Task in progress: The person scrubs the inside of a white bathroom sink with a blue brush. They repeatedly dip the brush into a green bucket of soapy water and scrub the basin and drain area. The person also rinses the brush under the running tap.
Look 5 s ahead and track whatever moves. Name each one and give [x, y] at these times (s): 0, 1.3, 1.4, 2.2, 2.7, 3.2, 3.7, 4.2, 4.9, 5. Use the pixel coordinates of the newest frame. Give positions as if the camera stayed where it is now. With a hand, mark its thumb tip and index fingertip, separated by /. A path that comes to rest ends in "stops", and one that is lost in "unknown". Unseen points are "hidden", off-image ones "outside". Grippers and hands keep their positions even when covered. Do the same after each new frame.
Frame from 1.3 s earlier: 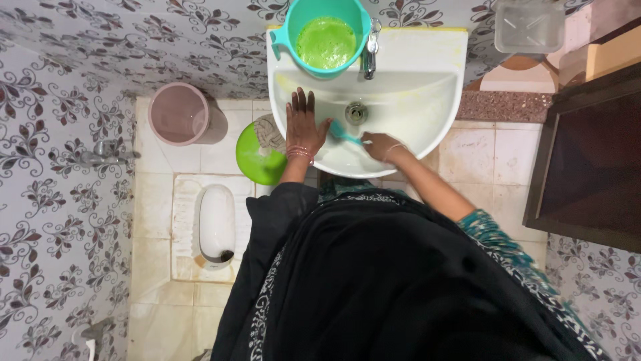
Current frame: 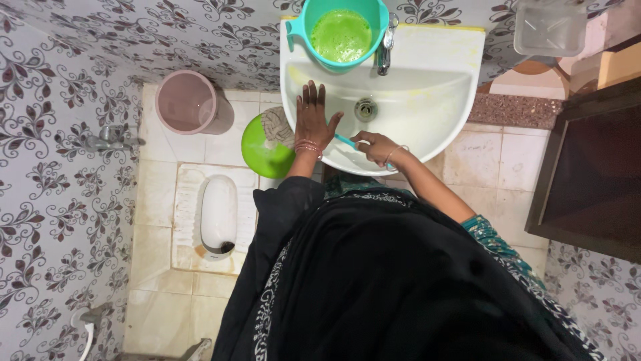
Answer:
turquoise scrub brush: [344, 139] [341, 136] [372, 129] [347, 101] [338, 123] [398, 114] [392, 116] [436, 104] [434, 90] [399, 97]
right hand: [360, 147]/[356, 146] [360, 148]/[356, 144] [390, 138]/[386, 132] [366, 115]/[361, 108] [353, 135]/[350, 127] [412, 128]/[410, 122] [404, 132]/[402, 127] [453, 121]/[451, 118] [452, 79]/[453, 77] [421, 98]/[422, 95]

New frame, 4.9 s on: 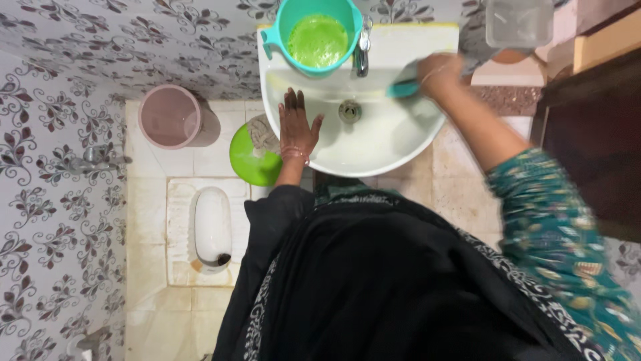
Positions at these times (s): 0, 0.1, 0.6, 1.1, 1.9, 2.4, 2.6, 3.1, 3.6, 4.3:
turquoise scrub brush: [413, 87] [380, 97] [443, 77] [421, 104] [377, 133] [392, 119] [369, 115] [376, 115] [306, 111] [308, 104]
right hand: [429, 75]/[430, 73] [400, 96]/[402, 92] [472, 68]/[476, 68] [442, 103]/[446, 102] [395, 133]/[398, 134] [414, 119]/[413, 115] [386, 121]/[382, 115] [398, 123]/[393, 120] [330, 129]/[328, 119] [332, 124]/[328, 114]

